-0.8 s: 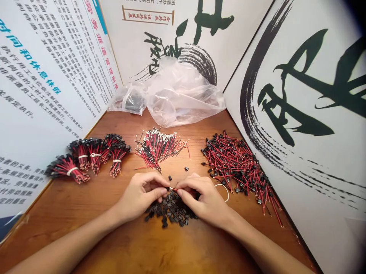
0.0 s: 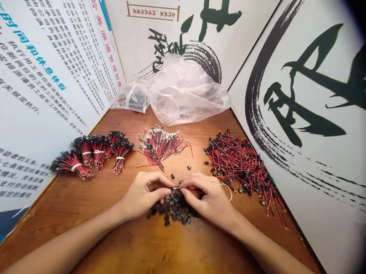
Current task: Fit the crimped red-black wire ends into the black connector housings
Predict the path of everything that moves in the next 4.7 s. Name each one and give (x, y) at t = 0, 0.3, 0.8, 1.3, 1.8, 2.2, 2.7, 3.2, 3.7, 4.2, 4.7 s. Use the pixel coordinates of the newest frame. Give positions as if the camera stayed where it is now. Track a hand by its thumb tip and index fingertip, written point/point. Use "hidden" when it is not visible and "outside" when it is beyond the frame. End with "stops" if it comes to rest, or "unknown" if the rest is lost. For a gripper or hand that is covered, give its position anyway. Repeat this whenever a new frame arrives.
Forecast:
black connector housing with black wire: (172, 189) (172, 191) (174, 194) (168, 182) (181, 171) (207, 164) hidden hidden hidden hidden hidden
red crimped wire: (181, 190) (182, 191) (181, 195) (180, 181) (196, 173) hidden hidden hidden hidden hidden hidden
left hand: (172, 192)/(172, 190) (173, 193)/(172, 192) (173, 196)/(174, 198) (168, 184)/(167, 182) (163, 180)/(166, 180) (160, 178)/(166, 180) (169, 184)/(171, 178) (166, 179)/(162, 178) (164, 178)/(159, 177) (162, 175)/(159, 172) (169, 182)/(164, 178)
right hand: (184, 188)/(180, 194) (183, 190)/(180, 197) (178, 194)/(180, 203) (183, 181)/(181, 185) (200, 174)/(199, 181) (213, 157)/(211, 157) (177, 178)/(177, 180) (181, 155)/(176, 156) (182, 155)/(177, 157) (182, 154)/(181, 157) (184, 166)/(179, 167)

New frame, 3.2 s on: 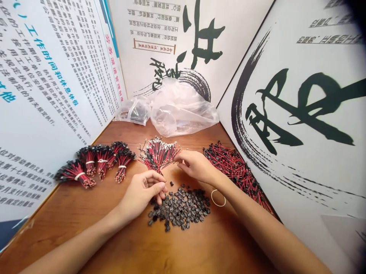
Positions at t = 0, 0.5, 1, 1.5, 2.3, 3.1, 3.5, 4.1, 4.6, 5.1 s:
black crimped wire: hidden hidden hidden (178, 173) (169, 198) (185, 170) (185, 182) (186, 185) (190, 186) (189, 191)
left hand: (169, 184)/(165, 184) (167, 182)/(162, 182) (165, 180)/(161, 178) (171, 187)/(167, 184) (166, 181)/(164, 178) (167, 182)/(164, 178) (173, 192)/(173, 188) (173, 185)/(173, 190) (172, 185)/(171, 195) (172, 186)/(173, 192)
right hand: (181, 163)/(176, 164) (181, 163)/(176, 166) (181, 162)/(181, 164) (184, 173)/(179, 174) (177, 200)/(178, 202) (180, 182)/(179, 170) (177, 188)/(182, 184) (179, 188)/(183, 187) (179, 189)/(183, 190) (178, 191)/(183, 194)

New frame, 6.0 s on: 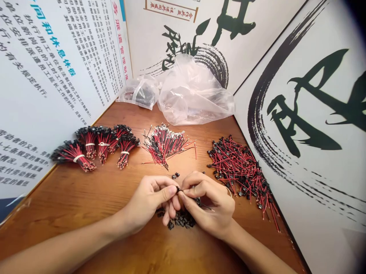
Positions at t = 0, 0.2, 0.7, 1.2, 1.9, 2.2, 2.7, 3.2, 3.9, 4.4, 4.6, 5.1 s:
black connector housing: (177, 189) (177, 187) (178, 185) (178, 187) (173, 178) (173, 177) (173, 178) (174, 180) (177, 190) (178, 190) (206, 166) hidden
black crimped wire: (193, 198) (193, 194) (189, 190) (190, 191) (187, 185) (187, 184) (187, 186) (188, 192) hidden hidden hidden hidden
red crimped wire: (196, 151) (196, 151) (194, 150) (192, 156) (188, 178) (191, 184) (189, 185) (189, 189) (184, 192) (182, 192) (216, 169) hidden
left hand: (184, 188)/(180, 199) (183, 186)/(179, 195) (183, 185)/(179, 191) (183, 187)/(179, 194) (177, 177)/(174, 182) (177, 177)/(174, 182) (178, 177)/(174, 184) (179, 179)/(176, 184) (176, 188)/(179, 197) (176, 187)/(181, 190) (170, 174)/(173, 174) (153, 157)/(155, 156)
right hand: (183, 193)/(188, 205) (183, 191)/(187, 196) (198, 157)/(192, 156) (198, 161)/(198, 166) (196, 182)/(189, 180) (197, 185)/(191, 186) (195, 187)/(191, 188) (194, 193)/(191, 193) (185, 192)/(186, 198) (184, 193)/(185, 198) (214, 171)/(212, 175) (190, 148)/(193, 143)

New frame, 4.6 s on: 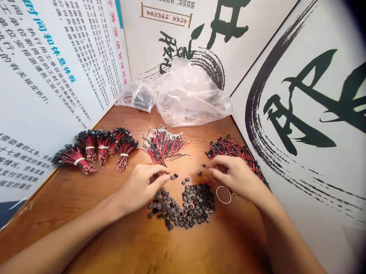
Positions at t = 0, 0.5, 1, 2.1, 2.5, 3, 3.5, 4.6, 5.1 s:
bunch of crimped red and black wires: (164, 144) (164, 144) (158, 145) (157, 145) (156, 143) (163, 147) (166, 151) (174, 151) (174, 151)
red crimped wire: hidden hidden hidden hidden hidden hidden hidden (190, 149) (183, 170)
left hand: (168, 175)/(172, 175) (152, 159)/(154, 157) (146, 159)/(151, 153) (144, 153)/(149, 149) (145, 157)/(152, 154) (146, 159)/(152, 158) (154, 166)/(157, 167) (160, 182)/(162, 186) (165, 180)/(167, 184)
right hand: (212, 171)/(210, 175) (188, 149)/(191, 144) (165, 141)/(176, 133) (150, 144)/(159, 130) (156, 145)/(159, 131) (171, 157)/(158, 145) (173, 160)/(163, 148) (187, 148)/(188, 151) (179, 172)/(184, 175)

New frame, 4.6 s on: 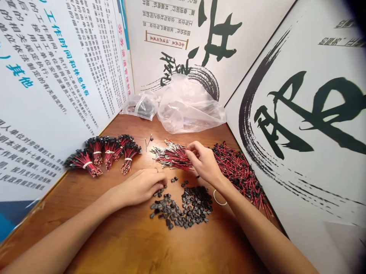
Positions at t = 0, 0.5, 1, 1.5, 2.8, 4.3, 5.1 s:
black connector housing: hidden (166, 187) (174, 182) (175, 183) (175, 185) (160, 166) (166, 172)
red crimped wire: (189, 154) (183, 172) (190, 173) (193, 177) (193, 178) (169, 166) (175, 166)
left hand: (162, 184)/(164, 188) (166, 183)/(168, 187) (177, 183)/(173, 183) (178, 186)/(178, 183) (179, 186)/(177, 184) (164, 166)/(161, 164) (170, 174)/(167, 172)
right hand: (187, 152)/(187, 156) (179, 175)/(184, 177) (180, 181)/(182, 181) (182, 182)/(183, 183) (181, 183)/(182, 183) (176, 167)/(173, 171) (176, 174)/(167, 175)

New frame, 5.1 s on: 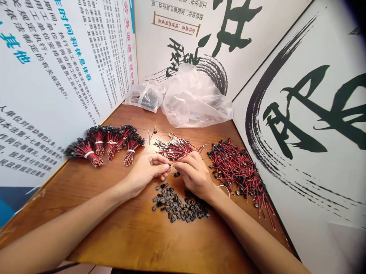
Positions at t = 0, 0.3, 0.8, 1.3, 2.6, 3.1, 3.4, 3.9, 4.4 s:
black connector housing: (170, 165) (170, 166) (172, 170) (173, 172) hidden hidden hidden hidden hidden
red crimped wire: (180, 159) (180, 159) (181, 166) (183, 170) hidden hidden hidden hidden hidden
black crimped wire: (174, 164) (175, 165) (182, 169) (187, 173) hidden hidden hidden hidden hidden
left hand: (174, 167)/(171, 165) (174, 168)/(171, 166) (174, 171)/(172, 170) (174, 173)/(175, 174) (165, 169)/(168, 172) (168, 172)/(172, 175) (176, 177)/(178, 178) (179, 181)/(175, 187) (178, 181)/(175, 187)
right hand: (180, 167)/(171, 168) (181, 167)/(171, 167) (179, 169)/(177, 170) (176, 171)/(184, 169) (195, 173)/(192, 175) (195, 178)/(187, 179) (188, 176)/(187, 179) (189, 161)/(186, 164) (184, 158)/(185, 162)

